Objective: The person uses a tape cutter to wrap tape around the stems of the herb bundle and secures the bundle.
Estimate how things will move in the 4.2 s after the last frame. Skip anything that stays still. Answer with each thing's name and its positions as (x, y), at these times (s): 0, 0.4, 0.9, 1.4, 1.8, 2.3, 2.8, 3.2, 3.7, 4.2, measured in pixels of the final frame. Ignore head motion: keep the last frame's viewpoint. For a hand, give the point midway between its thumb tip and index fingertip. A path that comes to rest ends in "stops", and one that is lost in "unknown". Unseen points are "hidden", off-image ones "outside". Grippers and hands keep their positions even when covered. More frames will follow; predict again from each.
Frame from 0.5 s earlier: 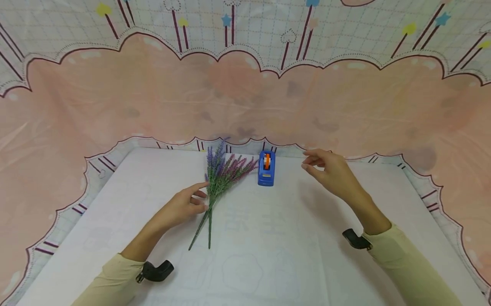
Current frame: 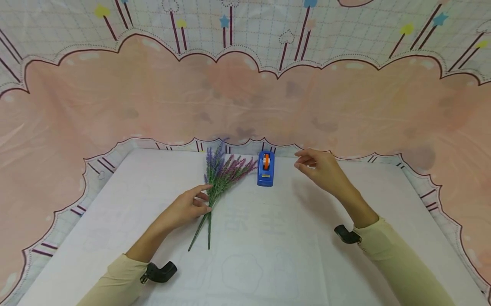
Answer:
left hand: (207, 196) (209, 198) (208, 197) (216, 190) (224, 182) (239, 177) (246, 172) (251, 166) (258, 161) (260, 160)
right hand: (290, 161) (283, 164) (275, 166) (269, 165) (266, 163) (261, 158) (258, 156) (259, 156) (261, 160) (263, 166)

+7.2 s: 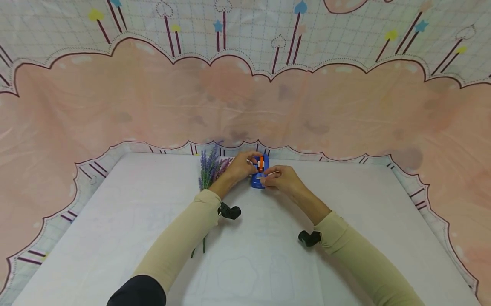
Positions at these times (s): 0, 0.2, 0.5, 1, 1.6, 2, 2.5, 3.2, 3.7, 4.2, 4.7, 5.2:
right hand: (258, 177) (258, 177) (259, 177) (258, 182) (257, 184) (256, 186) (256, 188) (254, 192) (254, 195) (254, 197) (253, 201) (254, 203)

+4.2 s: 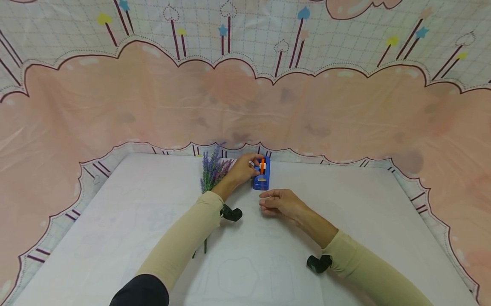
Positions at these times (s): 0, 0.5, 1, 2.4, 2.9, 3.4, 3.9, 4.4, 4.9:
left hand: (256, 165) (257, 166) (256, 165) (256, 165) (256, 165) (249, 158) (233, 161) (208, 175) (199, 196)
right hand: (255, 198) (254, 202) (255, 204) (255, 210) stops

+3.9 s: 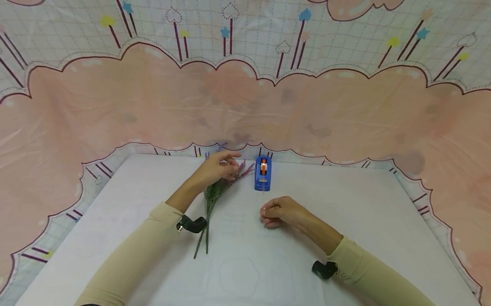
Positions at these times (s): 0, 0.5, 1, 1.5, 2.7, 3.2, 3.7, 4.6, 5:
purple lavender herb bundle: (214, 192) (214, 192) (214, 192) (214, 192) (219, 189) (221, 193) (220, 193) (262, 173) (285, 173)
left hand: (235, 162) (210, 175) (200, 196) (204, 208) (203, 213) (206, 223) (209, 228) (234, 218) (251, 201)

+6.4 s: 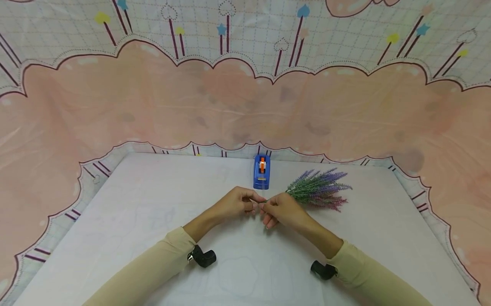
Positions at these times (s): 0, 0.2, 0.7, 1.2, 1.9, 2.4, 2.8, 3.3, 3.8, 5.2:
purple lavender herb bundle: (296, 194) (296, 193) (297, 192) (300, 194) (302, 194) (307, 194) (311, 199) (311, 199) (310, 193) (309, 191)
right hand: (256, 211) (256, 210) (260, 205) (259, 197) (261, 201) (266, 203) (266, 203) (267, 197) (266, 199) (266, 195)

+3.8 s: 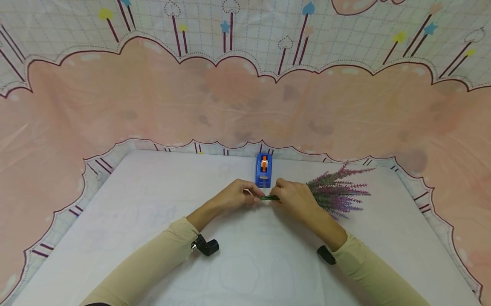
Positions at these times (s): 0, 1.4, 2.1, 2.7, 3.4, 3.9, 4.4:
purple lavender herb bundle: (312, 193) (311, 190) (314, 193) (311, 187) stops
left hand: (255, 199) (256, 195) (252, 190) (253, 191) (252, 185) stops
right hand: (268, 198) (268, 194) (266, 192) (267, 191) (267, 185) stops

